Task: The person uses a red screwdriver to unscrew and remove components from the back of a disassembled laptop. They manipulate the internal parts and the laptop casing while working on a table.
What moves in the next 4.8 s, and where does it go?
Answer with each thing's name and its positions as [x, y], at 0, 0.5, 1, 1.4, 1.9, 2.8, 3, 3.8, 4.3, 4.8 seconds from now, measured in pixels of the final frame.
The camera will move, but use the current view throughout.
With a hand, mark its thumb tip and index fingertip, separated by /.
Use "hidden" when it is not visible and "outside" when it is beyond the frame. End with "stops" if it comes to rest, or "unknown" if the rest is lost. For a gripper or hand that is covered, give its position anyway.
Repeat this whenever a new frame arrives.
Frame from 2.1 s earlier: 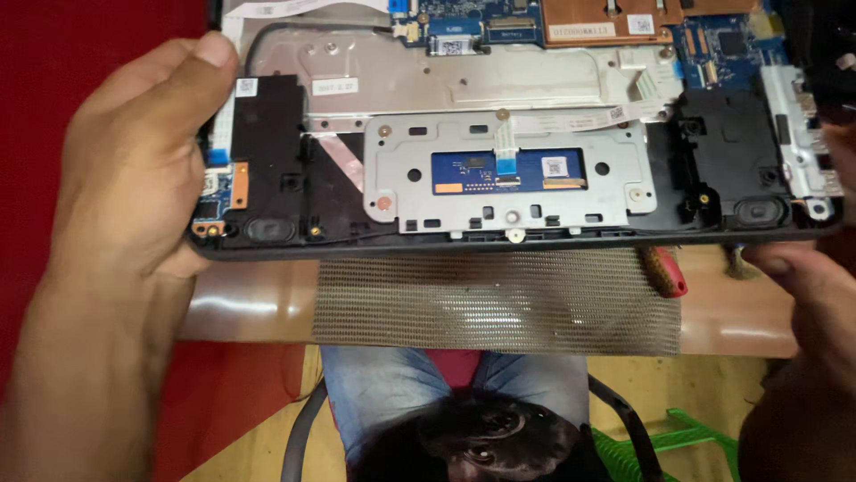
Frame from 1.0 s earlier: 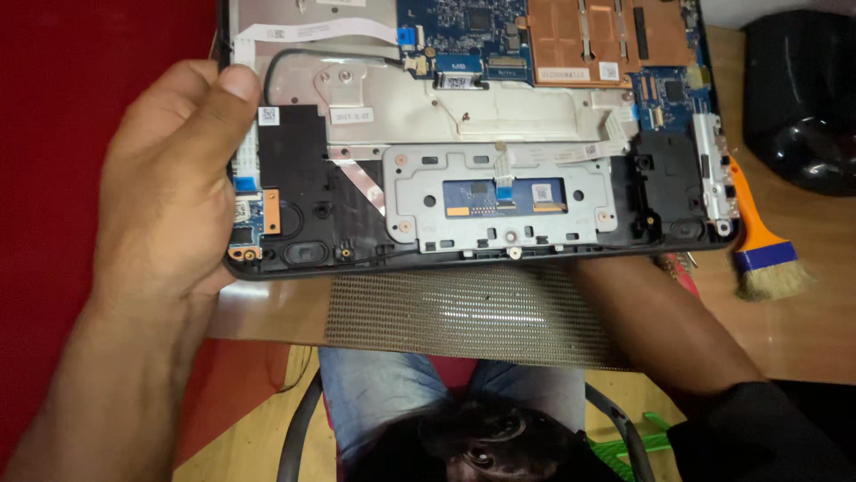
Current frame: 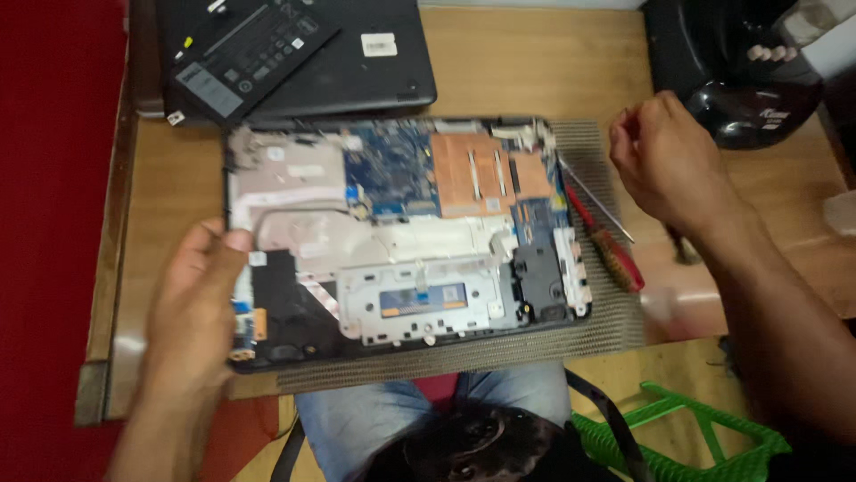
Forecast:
red screwdriver: [602, 238] [602, 238] [602, 238] [602, 238] [602, 238] [624, 203] [664, 240] [649, 309] [655, 316] [652, 285]
tiny black screw: hidden hidden hidden hidden [462, 225] hidden hidden [507, 281] [500, 294] [484, 271]
left hand: [245, 241]/[251, 238] [239, 233]/[252, 239] [229, 215]/[234, 225] [240, 229]/[228, 244] [461, 245]/[461, 224] [423, 248]/[426, 232] [467, 261]/[465, 245] [506, 295]/[499, 282] [507, 315]/[493, 296] [491, 288]/[479, 271]
right hand: [617, 140]/[621, 143] [476, 185]/[482, 191] [427, 239]/[429, 234] [432, 229]/[431, 229] [465, 247]/[465, 255] [663, 240]/[664, 209] [716, 263]/[714, 237] [712, 325]/[710, 295] [714, 322]/[715, 300] [746, 297]/[766, 231]

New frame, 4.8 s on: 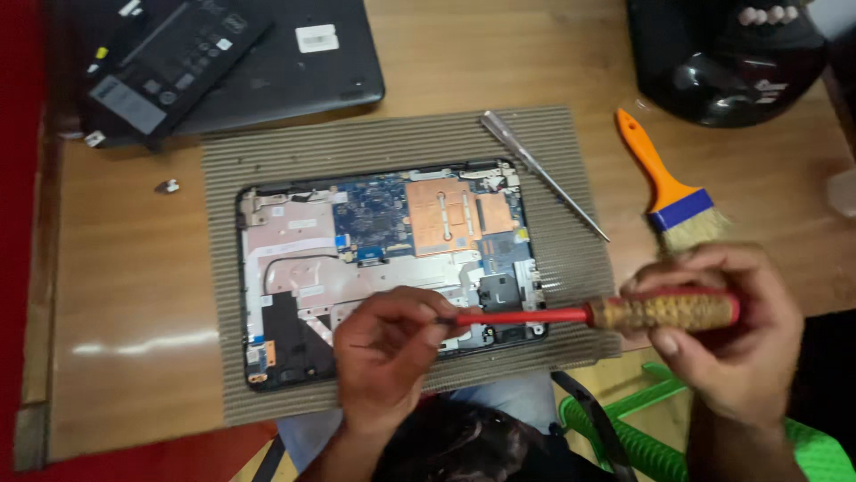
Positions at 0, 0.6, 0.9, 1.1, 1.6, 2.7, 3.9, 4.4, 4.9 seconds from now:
red screwdriver: [605, 315] [665, 200] [661, 198] [666, 202] [668, 206] [645, 201] [631, 235] [634, 274] [650, 287]
tiny black screw: [440, 320] [496, 238] [526, 250] [528, 253] hidden hidden hidden hidden hidden
left hand: [442, 336]/[433, 322] [487, 253]/[489, 247] [516, 261]/[517, 259] [519, 260]/[521, 257] [505, 282]/[515, 261] [515, 304]/[514, 276] [500, 275]/[496, 274] [501, 284]/[500, 278] [493, 321]/[498, 298]
right hand: [659, 340]/[683, 280] [686, 210]/[689, 145] [657, 214]/[686, 146] [677, 207]/[698, 143] [667, 212]/[689, 160] [651, 210]/[670, 160] [638, 255]/[666, 174] [633, 288]/[687, 206] [685, 305]/[702, 238]

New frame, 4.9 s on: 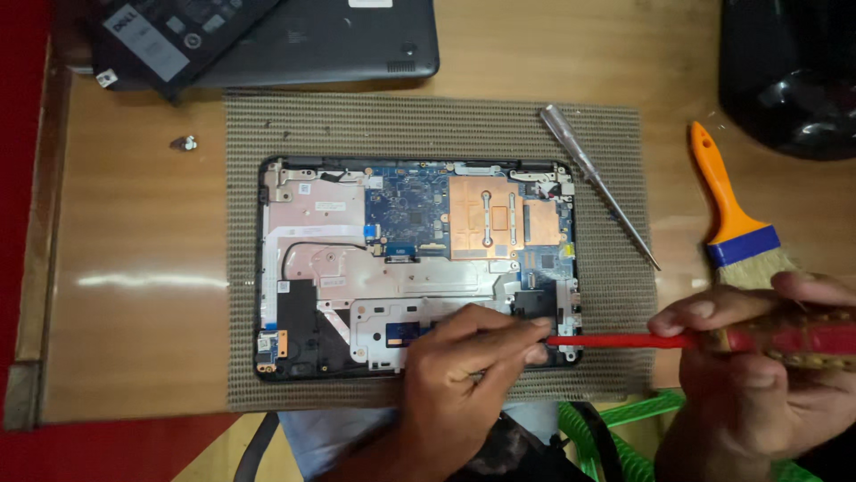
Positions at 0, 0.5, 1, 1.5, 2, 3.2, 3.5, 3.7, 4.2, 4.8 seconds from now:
red screwdriver: [722, 341] [703, 325] [706, 318] [704, 313] [713, 322] [747, 341] [741, 339] [737, 339] [725, 340] [690, 339]
left hand: [535, 350]/[548, 329] [527, 327]/[533, 296] [541, 317]/[535, 285] [540, 315]/[538, 287] [548, 325]/[535, 298] [573, 382]/[570, 358] [577, 393]/[575, 357] [578, 385]/[575, 357] [576, 384]/[573, 357] [604, 356]/[604, 332]
right hand: [765, 372]/[795, 296] [719, 349]/[750, 280] [720, 340]/[753, 269] [719, 333]/[752, 259] [734, 343]/[768, 286] [759, 354]/[800, 304] [740, 352]/[785, 302] [730, 354]/[776, 302] [711, 352]/[759, 303] [629, 377]/[666, 296]

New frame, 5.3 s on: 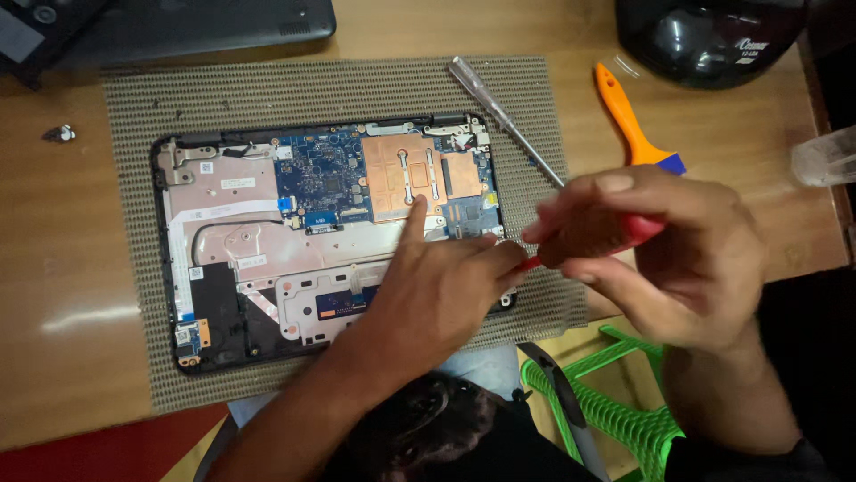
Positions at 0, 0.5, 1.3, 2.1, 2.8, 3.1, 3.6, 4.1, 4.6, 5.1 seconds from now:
red screwdriver: [586, 241] [578, 243] [562, 287] [599, 281] [563, 271] [566, 280] [574, 276] [568, 275] [565, 275] [561, 255]
left hand: [530, 284]/[524, 272] [527, 283]/[515, 277] [471, 291]/[515, 266] [548, 309]/[520, 266] [525, 287]/[502, 289] [527, 290]/[505, 289] [521, 286]/[506, 290] [525, 286]/[505, 288] [513, 287]/[509, 278] [476, 286]/[514, 256]
right hand: [578, 282]/[618, 194] [585, 274]/[610, 194] [542, 314]/[560, 243] [537, 304]/[590, 277] [531, 308]/[572, 255] [578, 305]/[596, 232] [546, 306]/[626, 252] [542, 317]/[607, 239] [523, 308]/[599, 243] [553, 292]/[601, 215]

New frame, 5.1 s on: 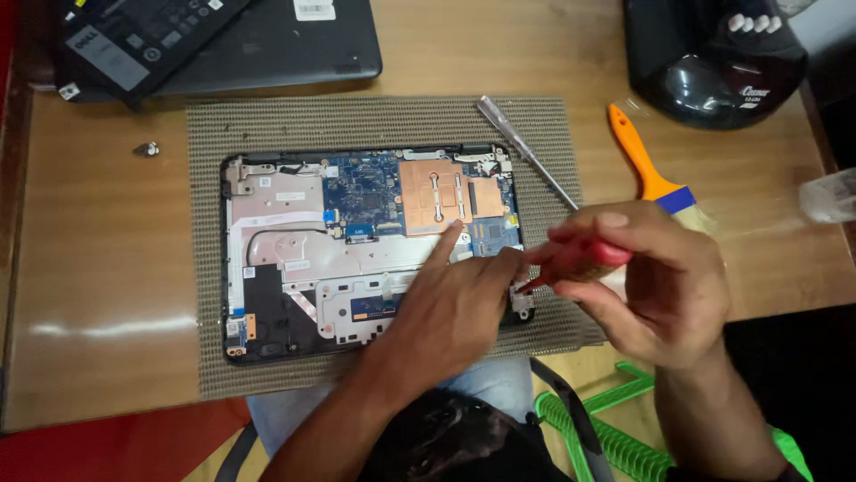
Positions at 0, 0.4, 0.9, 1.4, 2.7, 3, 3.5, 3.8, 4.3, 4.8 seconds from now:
red screwdriver: [575, 264] [595, 268] [586, 273] [612, 231] [657, 197] [640, 201] [646, 256] [638, 289] [625, 298] [626, 311]
tiny black screw: hidden hidden hidden hidden hidden hidden hidden [449, 304] [456, 310] [464, 316]
left hand: [497, 296]/[532, 270] [539, 304]/[533, 285] [533, 309]/[533, 285] [350, 270]/[374, 267] [422, 277]/[422, 264] [421, 287]/[431, 279] [437, 308]/[440, 300] [443, 318]/[451, 306] [447, 325]/[452, 313] [460, 331]/[461, 318]
right hand: [568, 298]/[610, 228] [599, 294]/[645, 231] [579, 295]/[630, 237] [641, 245]/[735, 184] [703, 191]/[787, 168] [683, 193]/[758, 170] [695, 264]/[790, 227] [695, 296]/[780, 266] [691, 302]/[774, 268] [692, 308]/[772, 275]

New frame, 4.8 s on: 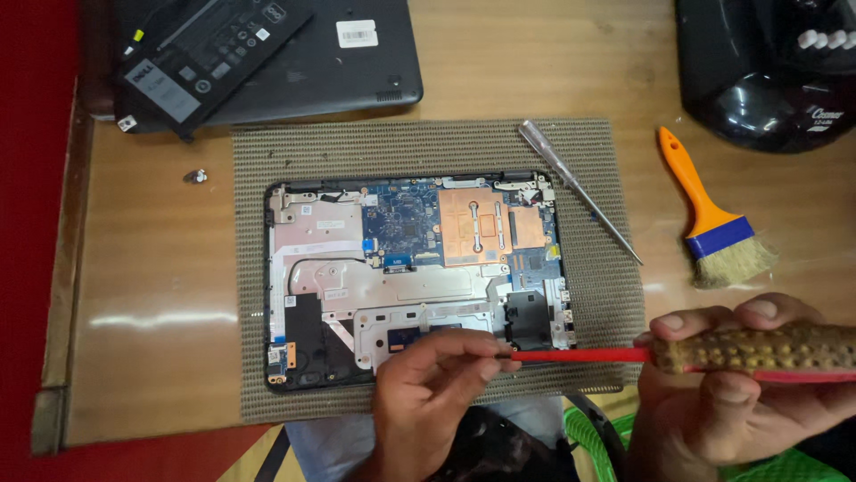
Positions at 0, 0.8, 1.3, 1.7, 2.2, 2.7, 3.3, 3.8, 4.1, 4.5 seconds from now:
red screwdriver: [673, 355] [666, 318] [689, 274] [681, 206] [591, 198] [597, 196] [625, 163] [616, 216] [601, 236] [576, 245]
tiny black screw: [500, 355] [504, 341] [540, 314] [559, 298] [495, 298] [509, 294] [528, 264] [514, 289] [500, 294] [479, 295]
left hand: [496, 369]/[497, 356] [509, 355]/[494, 310] [462, 359]/[437, 349] [314, 228]/[342, 205] [352, 231]/[361, 227] [360, 242]/[367, 236] [447, 255]/[454, 249] [479, 301]/[491, 271] [484, 302]/[491, 270] [475, 299]/[495, 263]
right hand: [749, 360]/[843, 330] [729, 323]/[807, 291] [754, 275]/[760, 240] [746, 198]/[727, 156] [619, 176]/[665, 107] [623, 171]/[661, 109] [657, 134]/[700, 64] [645, 203]/[710, 129] [620, 233]/[694, 158] [595, 249]/[672, 170]

